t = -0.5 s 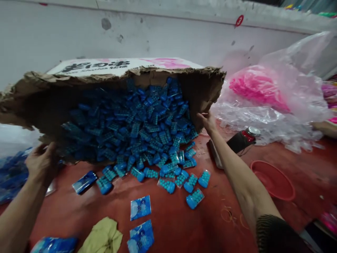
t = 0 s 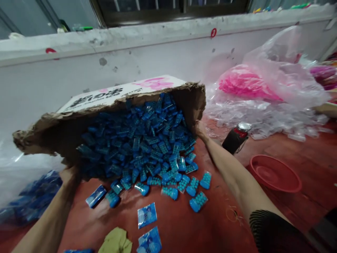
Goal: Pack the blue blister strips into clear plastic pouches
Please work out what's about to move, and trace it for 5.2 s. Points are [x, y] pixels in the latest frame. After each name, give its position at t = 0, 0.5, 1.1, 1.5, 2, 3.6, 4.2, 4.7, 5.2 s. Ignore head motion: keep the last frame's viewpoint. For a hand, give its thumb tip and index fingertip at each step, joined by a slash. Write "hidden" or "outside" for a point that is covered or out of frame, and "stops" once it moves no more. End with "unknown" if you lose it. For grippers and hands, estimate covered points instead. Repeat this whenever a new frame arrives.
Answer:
large torn cardboard box: [126, 126] [141, 128] [144, 140] stops
blue printed plastic pouch: [150, 241] [150, 241] [150, 241] hidden hidden [148, 249] outside stops
right hand: [194, 124]/[194, 125] [203, 134]/[209, 126] [110, 213]/[107, 205] [135, 207]/[130, 200] [149, 205]/[148, 200] [156, 246]/[159, 244] outside unknown

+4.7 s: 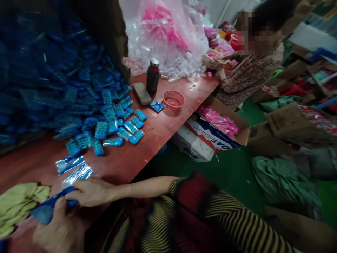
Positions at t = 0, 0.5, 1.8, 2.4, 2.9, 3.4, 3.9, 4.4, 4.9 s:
blue printed plastic pouch: [66, 205] [68, 203] [66, 212] [53, 227] [50, 228] [51, 225] [55, 219] [52, 217] [49, 208]
blue blister strip: hidden hidden [84, 195] [81, 202] [77, 201] [79, 204] [83, 201] [74, 214] [76, 206]

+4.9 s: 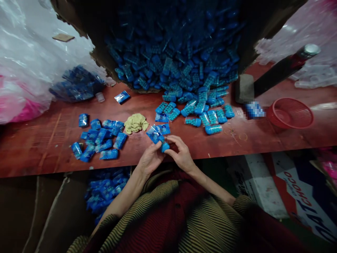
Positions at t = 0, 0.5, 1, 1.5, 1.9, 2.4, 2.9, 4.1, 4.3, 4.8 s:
blue printed plastic pouch: [155, 135] [153, 139] [156, 140] [156, 136] [156, 138] [156, 139] [155, 139] [159, 139] [160, 139] [162, 142]
left hand: [163, 140]/[164, 138] [155, 135]/[157, 136] [162, 139]/[164, 138] [159, 136]/[163, 135] [162, 140]/[164, 137] [162, 142]/[164, 136] [162, 139]/[163, 138] [165, 142]/[168, 142] [166, 143]/[169, 142] [171, 146]/[173, 143]
right hand: [165, 150]/[164, 138] [164, 150]/[162, 144] [167, 148]/[170, 141] [165, 146]/[167, 142] [167, 147]/[171, 140] [167, 150]/[167, 130] [166, 148]/[167, 135] [164, 150]/[168, 126] [165, 151]/[167, 126] [167, 151]/[164, 133]

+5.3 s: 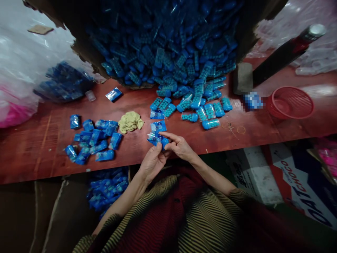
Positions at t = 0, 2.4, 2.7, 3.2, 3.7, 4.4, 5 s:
crumpled yellow cloth: [130, 122] [133, 119] [138, 121] [136, 119] [129, 118] stops
blue printed plastic pouch: [158, 126] [158, 126] [156, 128] [154, 125] [141, 132] [144, 132] [146, 135]
left hand: [162, 140]/[169, 141] [142, 124]/[136, 117] [141, 122]/[140, 119] [141, 124]/[138, 117] [151, 129]/[151, 130] [151, 129]/[151, 133] [147, 132]/[148, 137]
right hand: [162, 146]/[157, 133] [151, 124]/[146, 123] [163, 125]/[161, 120] [159, 125]/[160, 123] [154, 131]/[153, 130] [152, 129]/[154, 134] [166, 113]/[163, 114]

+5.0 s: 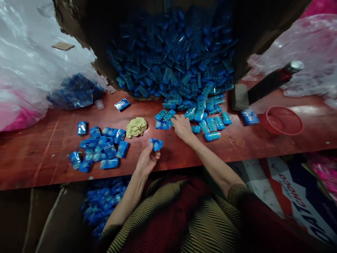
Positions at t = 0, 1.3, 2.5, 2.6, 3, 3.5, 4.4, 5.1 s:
blue blister strip: [175, 122] [174, 136] [172, 139] [170, 142] [169, 143] [166, 144] [162, 151] [163, 150]
left hand: [154, 142]/[154, 146] [154, 143]/[155, 146] [150, 144]/[154, 147] [150, 144]/[154, 147] [150, 144]/[154, 147] [154, 142]/[156, 144] [159, 144]/[158, 145] [161, 144]/[162, 143]
right hand: [172, 125]/[169, 125] [168, 138]/[167, 130] [170, 141]/[169, 137] [168, 143]/[167, 139] [166, 145]/[167, 140] [164, 148]/[163, 140] [162, 157]/[162, 132] [164, 157]/[164, 130]

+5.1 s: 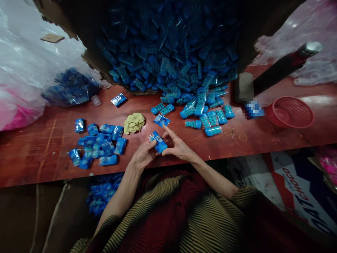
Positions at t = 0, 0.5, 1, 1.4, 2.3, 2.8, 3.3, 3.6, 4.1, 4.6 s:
blue printed plastic pouch: [158, 142] [159, 142] [160, 141] [159, 143] [97, 113] stops
blue printed plastic pouch: [162, 121] [162, 121] [162, 121] [162, 121] [160, 123] [157, 126] [159, 126] [161, 126] [159, 127] [154, 133]
blue blister strip: [161, 146] [162, 147] [163, 143] [162, 144] [97, 113] stops
left hand: [158, 140]/[160, 140] [161, 139]/[161, 140] [159, 139]/[161, 139] [159, 141]/[162, 141] [154, 134]/[153, 134] [143, 130]/[140, 123] [139, 128]/[141, 122] [136, 132]/[138, 124] [138, 129]/[134, 121] [158, 137]/[158, 136]
right hand: [160, 154]/[161, 125] [162, 154]/[160, 125] [163, 146]/[160, 127] [163, 145]/[160, 129] [164, 123]/[165, 122] [158, 129]/[159, 124] [147, 125]/[141, 119] [140, 129]/[138, 129] [163, 127]/[163, 126] [160, 138]/[158, 132]

